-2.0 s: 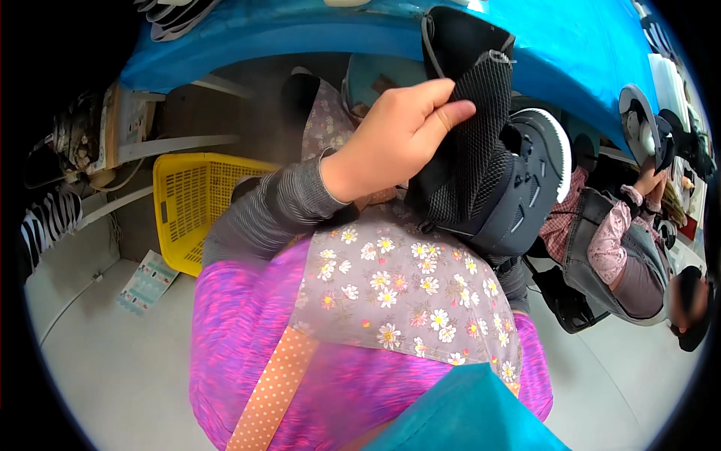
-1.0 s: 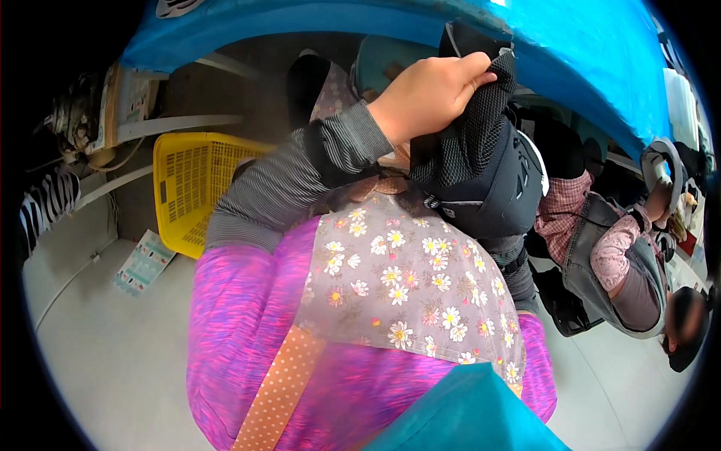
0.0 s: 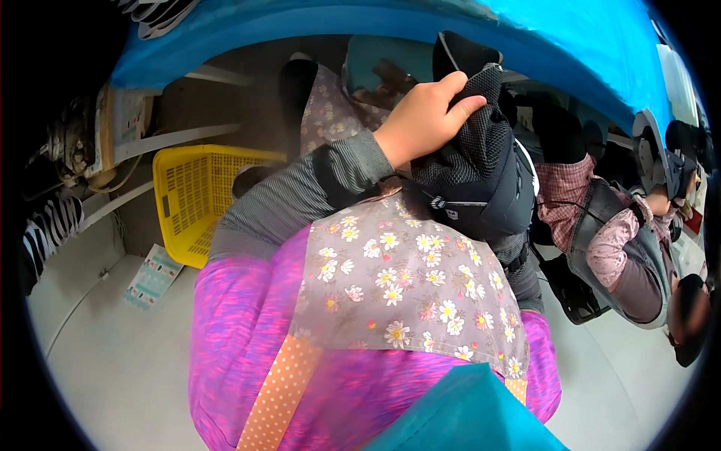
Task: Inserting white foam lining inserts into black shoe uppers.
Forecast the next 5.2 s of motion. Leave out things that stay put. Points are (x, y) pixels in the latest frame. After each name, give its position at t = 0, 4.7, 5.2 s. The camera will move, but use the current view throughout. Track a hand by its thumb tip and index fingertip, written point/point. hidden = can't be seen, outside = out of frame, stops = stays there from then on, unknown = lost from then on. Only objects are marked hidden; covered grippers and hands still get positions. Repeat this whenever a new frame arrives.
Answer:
black shoe upper with white toe trim: (475, 158) (516, 141) (526, 124)
left hand: (481, 104)/(457, 97) (494, 109)/(516, 113) (386, 56)/(460, 55)

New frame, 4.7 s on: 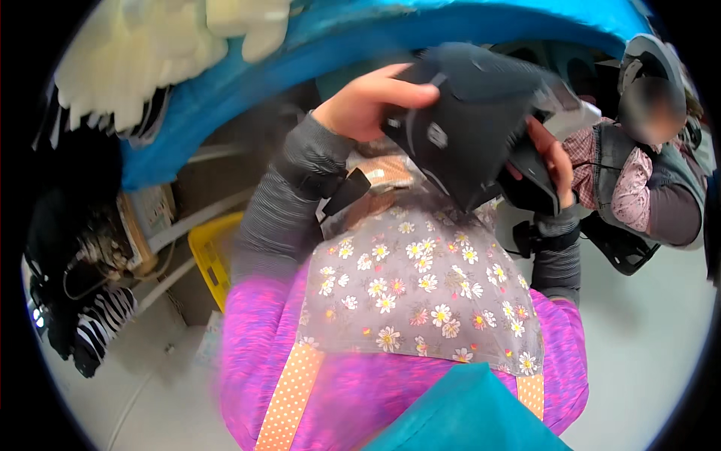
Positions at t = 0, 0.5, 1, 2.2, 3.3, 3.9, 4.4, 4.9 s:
black shoe upper with white toe trim: (479, 122) (471, 104) (459, 119) (465, 122) (451, 132) (443, 152) (437, 151) (434, 151)
left hand: (430, 106)/(464, 96) (319, 105)/(384, 70) (401, 175)/(437, 120) (324, 167)/(426, 96) (416, 194)/(429, 159) (412, 154)/(430, 135) (396, 155)/(419, 129) (399, 155)/(415, 131)
right hand: (568, 140)/(519, 110) (573, 118)/(584, 107) (466, 152)/(485, 149) (454, 197)/(469, 193) (463, 137)/(455, 131) (421, 159)/(419, 162) (422, 170)/(424, 175) (430, 163)/(427, 164)

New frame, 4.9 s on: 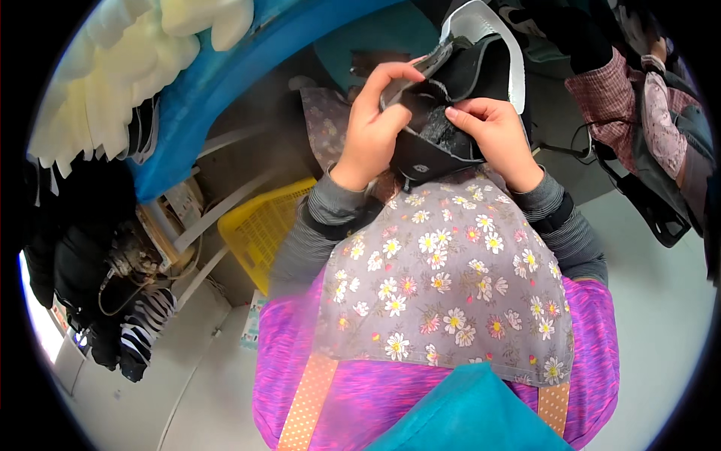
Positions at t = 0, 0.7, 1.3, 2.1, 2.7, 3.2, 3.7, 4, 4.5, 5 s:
black shoe upper with white toe trim: (448, 101) (449, 101) (451, 99) (464, 80) (455, 131) (470, 120) (467, 131) (459, 133) (469, 129) (468, 131)
left hand: (404, 112)/(419, 80) (400, 81)/(406, 61) (398, 84)/(409, 62) (457, 95)/(434, 52) (412, 125)/(422, 81) (397, 127)/(413, 80) (392, 130)/(411, 83) (386, 130)/(405, 85) (382, 136)/(398, 90) (382, 140)/(400, 96)
right hand: (447, 116)/(445, 118) (451, 141)/(444, 134) (453, 126)/(447, 128) (454, 97)/(452, 97) (456, 109)/(448, 95) (428, 153)/(438, 144) (430, 125)/(443, 122) (423, 112)/(438, 106) (418, 147)/(410, 135) (422, 149)/(416, 137)

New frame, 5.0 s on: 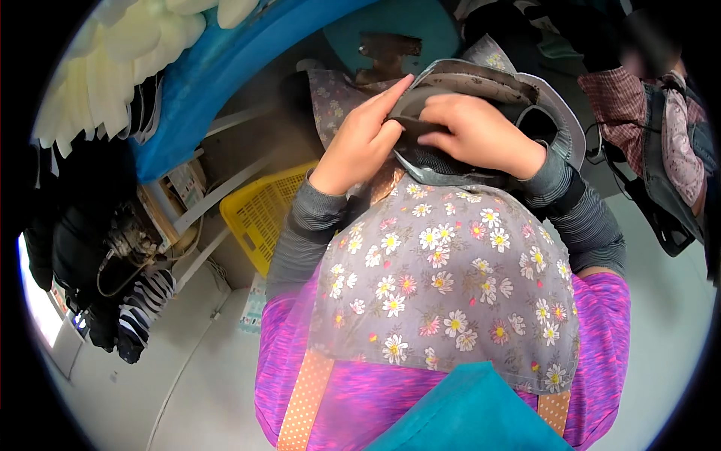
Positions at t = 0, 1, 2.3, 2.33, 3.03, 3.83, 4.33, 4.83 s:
black shoe upper with white toe trim: (479, 118) (465, 123) (461, 127) (462, 127) (454, 129) (451, 124) (440, 118) (441, 119)
left hand: (390, 123)/(410, 78) (404, 116)/(417, 76) (404, 103)/(424, 73) (408, 100)/(426, 69) (417, 99)/(422, 80) (415, 87)/(424, 70) (423, 90)/(410, 78) (414, 92)/(433, 71)
right hand: (430, 134)/(425, 121) (438, 89)/(442, 83) (432, 94)/(448, 97) (431, 93)/(448, 95) (440, 93)/(457, 100) (459, 93)/(475, 99) (449, 99)/(467, 96) (463, 91)/(471, 85)

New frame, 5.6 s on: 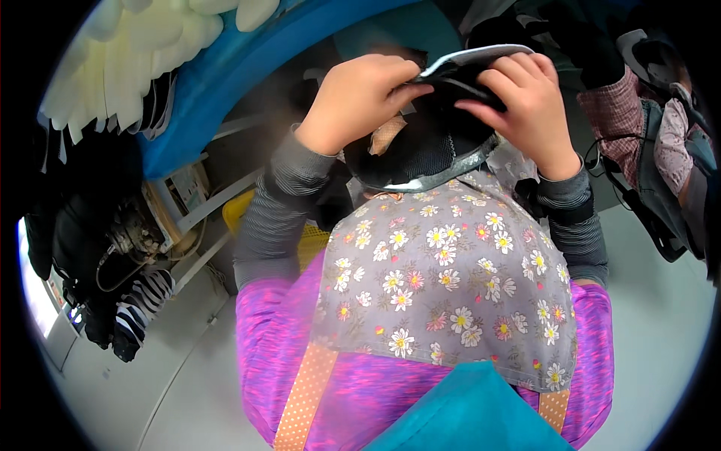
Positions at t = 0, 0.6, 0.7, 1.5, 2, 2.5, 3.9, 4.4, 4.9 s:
black shoe upper with white toe trim: (437, 122) (434, 120) (428, 122) (434, 81) (327, 34) (272, 40) (341, 184) stops
left hand: (422, 93)/(411, 81) (418, 95)/(393, 94) (420, 93)/(390, 102) (388, 70)/(369, 83) (260, 52)/(256, 45) (369, 281)/(396, 235) (341, 146)/(344, 146) (347, 145)/(344, 149) (349, 136)/(337, 130)
right hand: (470, 101)/(485, 82) (468, 59)/(485, 55) (467, 63)/(486, 59) (492, 37)/(514, 40) (636, 76)/(612, 22) (441, 1)/outside (382, 118)/(377, 109) (387, 121)/(380, 109) (388, 124)/(388, 116)

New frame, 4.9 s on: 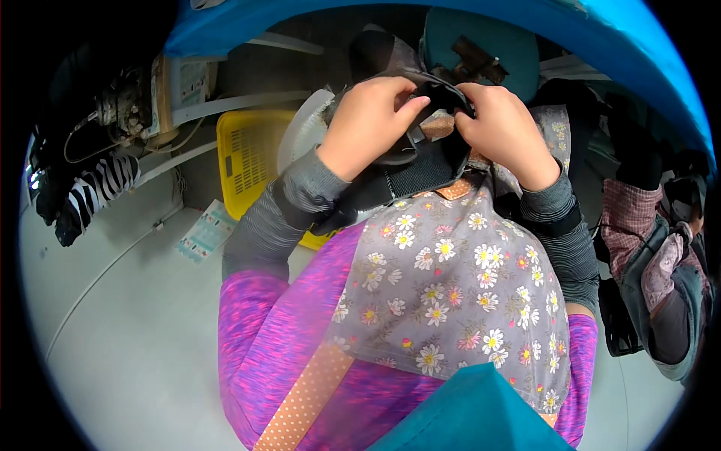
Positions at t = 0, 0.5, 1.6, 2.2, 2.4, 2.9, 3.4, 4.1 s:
black shoe upper with white toe trim: (383, 147) (383, 135) (398, 141) (398, 141) (399, 141) (398, 141) (401, 140) (398, 126)
left hand: (419, 102)/(407, 91) (445, 150)/(440, 143) (420, 106)/(413, 98) (420, 94)/(416, 85) (425, 98)/(423, 84) (418, 93)/(420, 71) (423, 90)/(428, 79) (415, 110)/(404, 100)
right hand: (464, 113)/(464, 105) (469, 109)/(452, 88) (460, 105)/(445, 82) (465, 106)/(447, 87) (463, 104)/(447, 85) (453, 117)/(441, 81) (434, 93)/(435, 80) (447, 90)/(446, 74)

